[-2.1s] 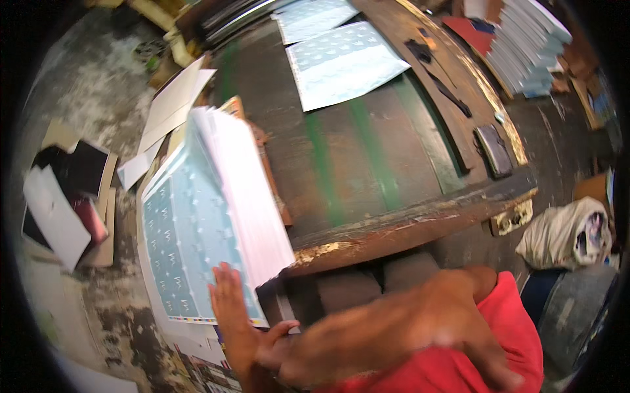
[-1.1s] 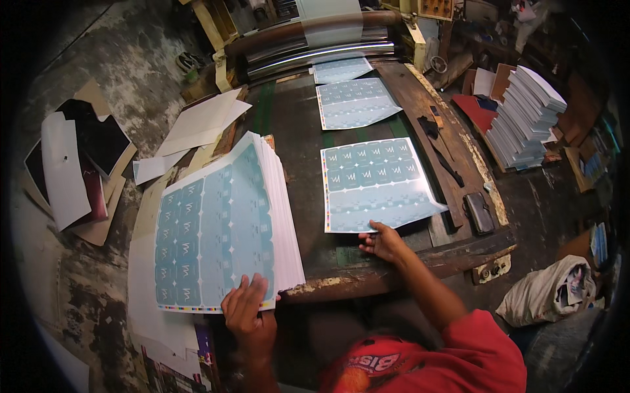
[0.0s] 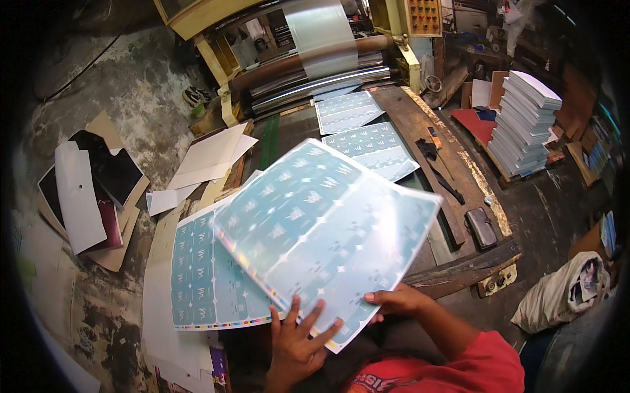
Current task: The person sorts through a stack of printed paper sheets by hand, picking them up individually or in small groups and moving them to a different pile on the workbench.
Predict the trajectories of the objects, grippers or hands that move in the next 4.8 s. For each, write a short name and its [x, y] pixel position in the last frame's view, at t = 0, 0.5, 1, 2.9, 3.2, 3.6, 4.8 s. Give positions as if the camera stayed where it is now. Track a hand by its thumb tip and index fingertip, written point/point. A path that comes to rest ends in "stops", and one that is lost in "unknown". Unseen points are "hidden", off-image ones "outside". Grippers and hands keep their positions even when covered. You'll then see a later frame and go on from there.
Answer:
teal printed sheet: [325, 236] [389, 225] [380, 194] [337, 159] stops
teal printed sheet: [209, 275] [209, 275] [216, 275] [347, 120] stops
teal printed sheet: hidden hidden hidden [235, 263] [363, 252] [395, 285] [385, 217]
bright blue printed sheet: hidden hidden hidden hidden [217, 277] [193, 274] [170, 336]
teal printed sheet: hidden hidden hidden hidden hidden [254, 267] [224, 270]
left hand: [329, 342]/[329, 317] [292, 318]/[279, 301] [225, 311]/[241, 301] [272, 328]/[279, 316] [343, 354]/[326, 327] [189, 331]/[196, 330] [268, 318]/[264, 312]
right hand: [367, 298]/[356, 297] [390, 260]/[379, 269] [385, 226]/[370, 233] [393, 259]/[382, 261] [404, 296]/[392, 294] [409, 324]/[400, 329] [405, 247]/[393, 254]

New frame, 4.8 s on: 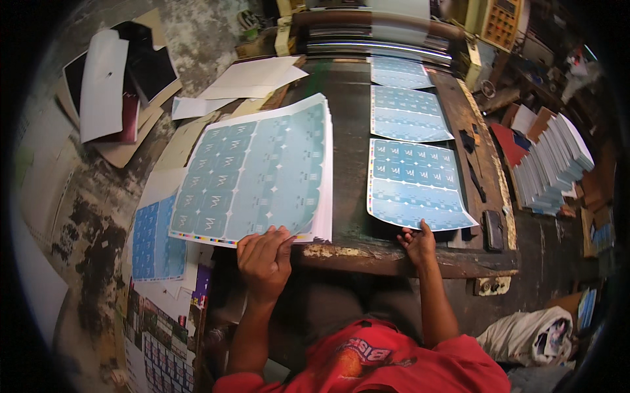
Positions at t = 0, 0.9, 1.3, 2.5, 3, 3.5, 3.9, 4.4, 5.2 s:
teal printed sheet: [415, 184] [430, 100] stops
teal printed sheet: [254, 177] [395, 209] [416, 241] [433, 159] stops
teal printed sheet: hidden [260, 177] [260, 177] [418, 253] [428, 259] [432, 231] [430, 215] [404, 188] [404, 154]
teal printed sheet: hidden hidden hidden [260, 171] [267, 172] [273, 172] [277, 170] [248, 176] [249, 168]
left hand: [287, 240]/[285, 232] [331, 269]/[312, 229] [296, 236]/[295, 225] [304, 245]/[290, 222] [278, 227]/[276, 215] [286, 230]/[275, 218] [286, 232]/[268, 218] [301, 237]/[293, 224] [300, 247]/[296, 230]
right hand: [424, 219]/[410, 222] [407, 268]/[399, 270] [404, 284]/[392, 287] [405, 306]/[394, 308] [409, 311]/[391, 313] [405, 288]/[399, 283] [380, 271]/[390, 255] [401, 184]/[409, 176] [400, 197]/[409, 183]

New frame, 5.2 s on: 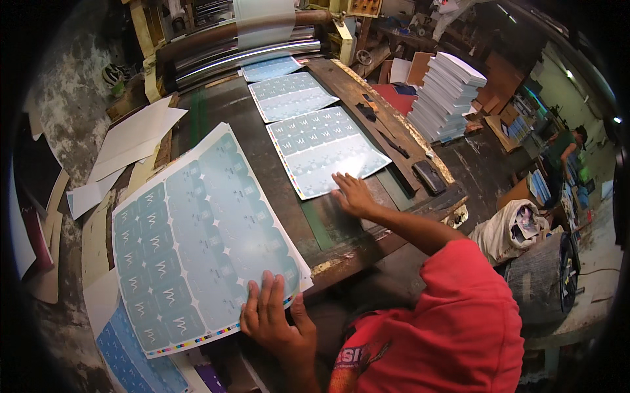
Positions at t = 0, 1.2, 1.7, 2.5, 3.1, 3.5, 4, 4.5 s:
teal printed sheet: [325, 150] [309, 72] stops
teal printed sheet: [197, 246] [368, 206] [341, 163] [355, 106] stops
teal printed sheet: hidden [209, 258] [209, 253] [329, 196] [364, 202] [352, 175] [336, 150] [336, 150]
teal printed sheet: hidden hidden hidden [196, 286] [196, 286] [225, 226] [318, 181] [386, 225]
left hand: [295, 295]/[279, 281] [291, 285]/[270, 270] [268, 276]/[259, 268] [375, 296]/[360, 281] [298, 287]/[271, 274] [261, 284]/[250, 274] [315, 309]/[301, 289] [282, 284]/[267, 269]
right hand: [335, 192]/[336, 175] [368, 241]/[361, 250] [346, 188]/[333, 199] [393, 228]/[363, 235] [371, 244]/[358, 258] [354, 212]/[339, 222] [367, 223]/[342, 220] [379, 270]/[370, 280]

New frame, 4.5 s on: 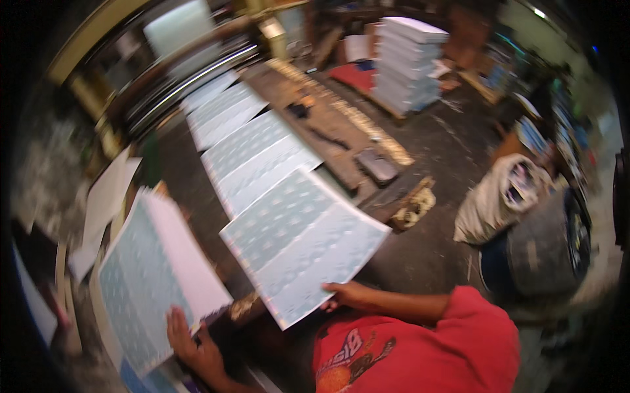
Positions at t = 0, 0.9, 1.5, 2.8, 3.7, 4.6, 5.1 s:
teal printed sheet: [303, 246] [277, 215] hidden [175, 108] stops
teal printed sheet: [143, 290] [140, 335] [139, 336] [277, 242] [153, 159] stops
teal printed sheet: hidden hidden hidden [134, 296] [164, 274] [294, 243] [273, 231]
teal printed sheet: hidden hidden hidden hidden [116, 331] [131, 306] [127, 312]
left hand: [195, 323]/[182, 312] [185, 301]/[171, 299] [193, 289]/[179, 281] [209, 327]/[185, 316] [245, 344]/[241, 331] [188, 325]/[186, 317] [149, 346]/[160, 329]
right hand: [323, 285]/[319, 295] [318, 216]/[309, 223] [225, 211]/[217, 194] [324, 269]/[319, 277] [308, 243]/[289, 244] [344, 266]/[331, 285] [330, 264]/[326, 258]

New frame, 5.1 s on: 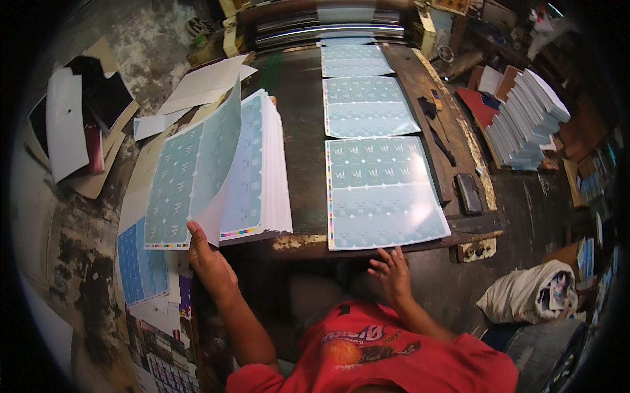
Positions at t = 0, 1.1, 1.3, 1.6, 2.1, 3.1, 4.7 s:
teal printed sheet: [382, 192] [387, 114] stops
teal printed sheet: [192, 182] [340, 178] [373, 208] [393, 228] [391, 194] [353, 27] [353, 27]
teal printed sheet: [246, 177] [246, 177] [246, 177] [246, 177] [207, 180] [380, 216] [386, 180]
teal printed sheet: hidden hidden hidden hidden hidden [218, 171] [205, 174]
left hand: [191, 224]/[210, 215] [326, 282]/[317, 254] [281, 241]/[263, 215] [260, 233]/[250, 219] [243, 225]/[241, 216] [308, 278]/[298, 253] [221, 214]/[229, 210]
right hand: [394, 250]/[389, 244] [382, 221]/[370, 219] [388, 251]/[378, 255] [393, 274]/[380, 280] [396, 242]/[380, 245] [385, 260]/[376, 262] [391, 237]/[389, 231]

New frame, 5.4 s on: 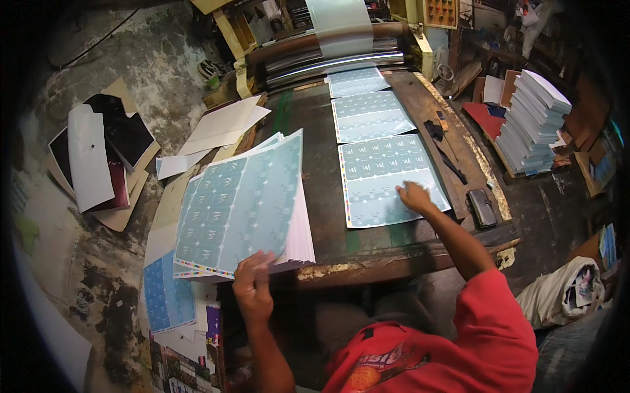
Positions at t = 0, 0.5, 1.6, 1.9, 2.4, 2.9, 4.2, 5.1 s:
teal printed sheet: [391, 180] [363, 119] stops
teal printed sheet: [241, 206] [366, 218] [394, 200] [392, 186] [390, 169] stops
teal printed sheet: hidden [226, 219] [233, 211] [231, 210] [271, 193] [388, 230] [395, 189] [395, 189]
teal printed sheet: hidden hidden hidden hidden [193, 240] [193, 240] [250, 200] [403, 240]
left hand: [268, 264]/[271, 257] [332, 298]/[319, 269] [269, 257]/[271, 249] [275, 257]/[271, 250] [302, 282]/[300, 266] [296, 269]/[273, 244] [249, 264]/[261, 255] [276, 263]/[268, 252]
right hand: [397, 188]/[405, 182] [394, 257]/[386, 259] [406, 237]/[391, 245] [400, 223]/[386, 232] [394, 230]/[377, 223] [404, 272]/[395, 278] [403, 243]/[393, 237] [411, 288]/[401, 293]

